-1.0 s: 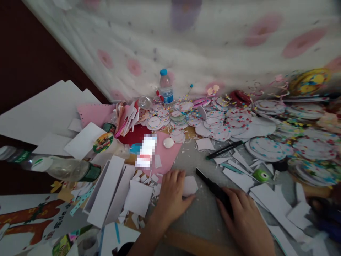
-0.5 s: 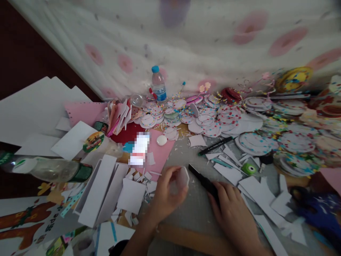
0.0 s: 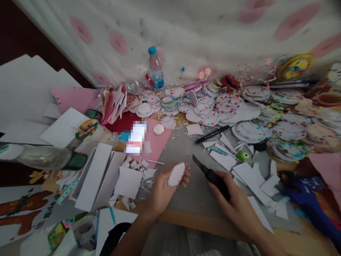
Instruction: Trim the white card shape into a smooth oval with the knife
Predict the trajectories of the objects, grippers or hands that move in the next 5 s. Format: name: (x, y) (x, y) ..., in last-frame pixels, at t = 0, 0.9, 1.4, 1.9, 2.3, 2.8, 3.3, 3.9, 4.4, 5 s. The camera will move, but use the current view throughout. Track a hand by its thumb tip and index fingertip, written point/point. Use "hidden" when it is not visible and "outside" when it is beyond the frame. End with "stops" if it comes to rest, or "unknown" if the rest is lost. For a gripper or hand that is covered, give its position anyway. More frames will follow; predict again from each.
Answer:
white oval card: (176, 174) (187, 185) (186, 188) (185, 186) (188, 190) (192, 194) (204, 176) stops
black utility knife: (213, 178) (205, 200) (203, 199) (203, 195) (217, 187) (213, 188) (227, 181) stops
left hand: (172, 170)/(187, 166) (196, 200)/(194, 174) (194, 198)/(195, 183) (193, 194)/(192, 180) (196, 197)/(198, 178) (202, 210)/(200, 174) (145, 128)/(144, 119) (145, 132)/(141, 125) (147, 136)/(136, 122) (146, 135)/(137, 122)
right hand: (211, 185)/(211, 177) (200, 208)/(206, 204) (198, 206)/(206, 205) (199, 200)/(206, 197) (206, 182)/(205, 188) (199, 183)/(201, 188) (215, 172)/(217, 177) stops

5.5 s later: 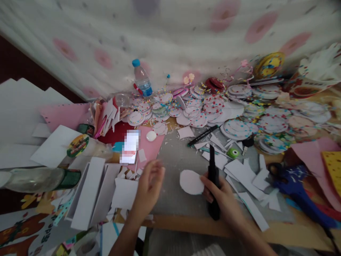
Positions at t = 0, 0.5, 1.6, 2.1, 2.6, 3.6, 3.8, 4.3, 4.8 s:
white oval card: (192, 182) (185, 205) (178, 206) (177, 202) (176, 199) (179, 201) (180, 201) (174, 185) (175, 185)
black utility knife: (213, 182) (204, 199) (204, 213) (208, 208) (199, 214) (221, 189) (203, 197) (201, 193) (198, 205)
left hand: (162, 167)/(160, 161) (183, 188)/(185, 200) (178, 193)/(171, 224) unknown
right hand: (201, 176)/(204, 181) (195, 194)/(196, 202) (198, 223)/(203, 214) (201, 215)/(204, 209) (194, 224)/(197, 212) (212, 189)/(214, 196) (193, 196)/(194, 200) (191, 196)/(194, 200) (190, 212)/(199, 210)

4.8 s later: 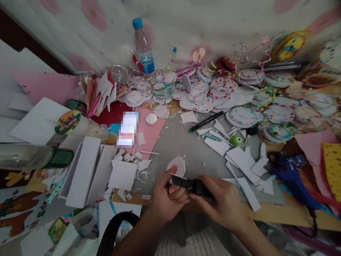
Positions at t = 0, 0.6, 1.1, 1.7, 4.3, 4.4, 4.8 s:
white oval card: (176, 168) (176, 170) (176, 170) (170, 176) (180, 178) (178, 181) (178, 181)
black utility knife: (199, 187) (197, 187) (195, 185) (212, 174) (195, 190) (198, 185) (198, 188)
left hand: (176, 167)/(168, 193) (174, 172)/(167, 198) (170, 172)/(168, 199) (172, 173)/(166, 195) (184, 198)/(184, 186) (181, 204)/(182, 191) (180, 204)/(180, 192)
right hand: (191, 193)/(198, 192) (193, 197)/(197, 188) (190, 196)/(197, 193) (203, 169)/(203, 178) (194, 197)/(196, 191) (198, 187)/(200, 183) (198, 194)/(197, 188)

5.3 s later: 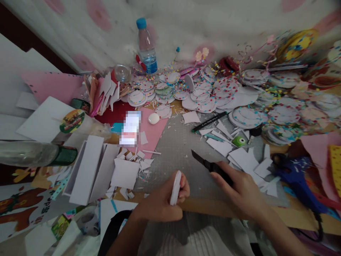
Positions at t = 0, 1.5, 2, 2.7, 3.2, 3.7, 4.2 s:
white oval card: (176, 188) (180, 179) (183, 180) (176, 176) (182, 177) (181, 177) (179, 178)
black utility knife: (217, 171) (205, 191) (203, 193) (207, 189) (200, 189) (219, 175) (212, 182)
left hand: (182, 212)/(183, 191) (182, 188)/(179, 182) (187, 185)/(185, 184) (176, 182)/(174, 176) (184, 185)/(182, 182) unknown
right hand: (210, 174)/(211, 174) (200, 199)/(207, 197) (198, 204)/(205, 201) (202, 196)/(207, 193) (195, 196)/(203, 194) (212, 177)/(218, 182) (205, 171)/(206, 183)

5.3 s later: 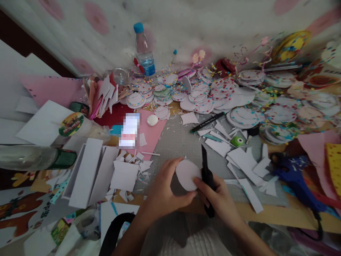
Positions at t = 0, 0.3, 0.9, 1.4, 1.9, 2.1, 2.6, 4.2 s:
white oval card: (188, 175) (190, 186) (179, 180) (176, 183) (177, 186) (178, 183) (180, 185) (174, 185)
black utility knife: (207, 181) (209, 179) (204, 192) (212, 187) (216, 182) (204, 195) (220, 177) (216, 171)
left hand: (193, 193)/(184, 160) (197, 204)/(190, 166) (181, 196)/(184, 167) (178, 201)/(182, 169) (177, 206)/(183, 174) (179, 201)/(183, 170) (179, 202)/(183, 171) (177, 197)/(175, 185)
right hand: (193, 178)/(201, 189) (196, 176)/(197, 181) (200, 199)/(203, 194) (204, 192)/(209, 188) (207, 189)/(212, 185) (199, 205)/(207, 200) (212, 178)/(214, 183) (209, 175)/(214, 173)

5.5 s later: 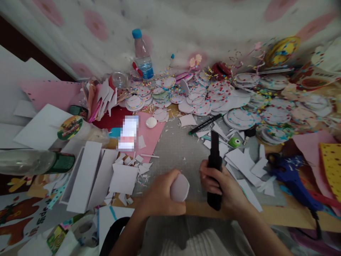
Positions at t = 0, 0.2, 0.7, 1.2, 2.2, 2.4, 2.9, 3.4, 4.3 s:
white oval card: (180, 188) (179, 186) (184, 190) (180, 183) (175, 186) (177, 185) (182, 184) (180, 183) (183, 175)
black utility knife: (215, 171) (204, 178) (202, 187) (204, 192) (207, 188) (202, 190) (196, 196) (199, 186) (204, 175)
left hand: (182, 204)/(179, 187) (181, 201)/(177, 187) (188, 204)/(186, 190) (181, 199)/(176, 183) (177, 201)/(176, 185) (180, 202)/(179, 187) (192, 204)/(185, 190) (178, 203)/(182, 190) (188, 188)/(177, 159)
right hand: (200, 169)/(205, 172) (189, 178)/(194, 182) (194, 185)/(197, 194) (200, 202)/(210, 200) (200, 194)/(205, 194) (195, 199)/(204, 197) (190, 206)/(201, 202) (191, 196)/(203, 192) (188, 173)/(192, 176)

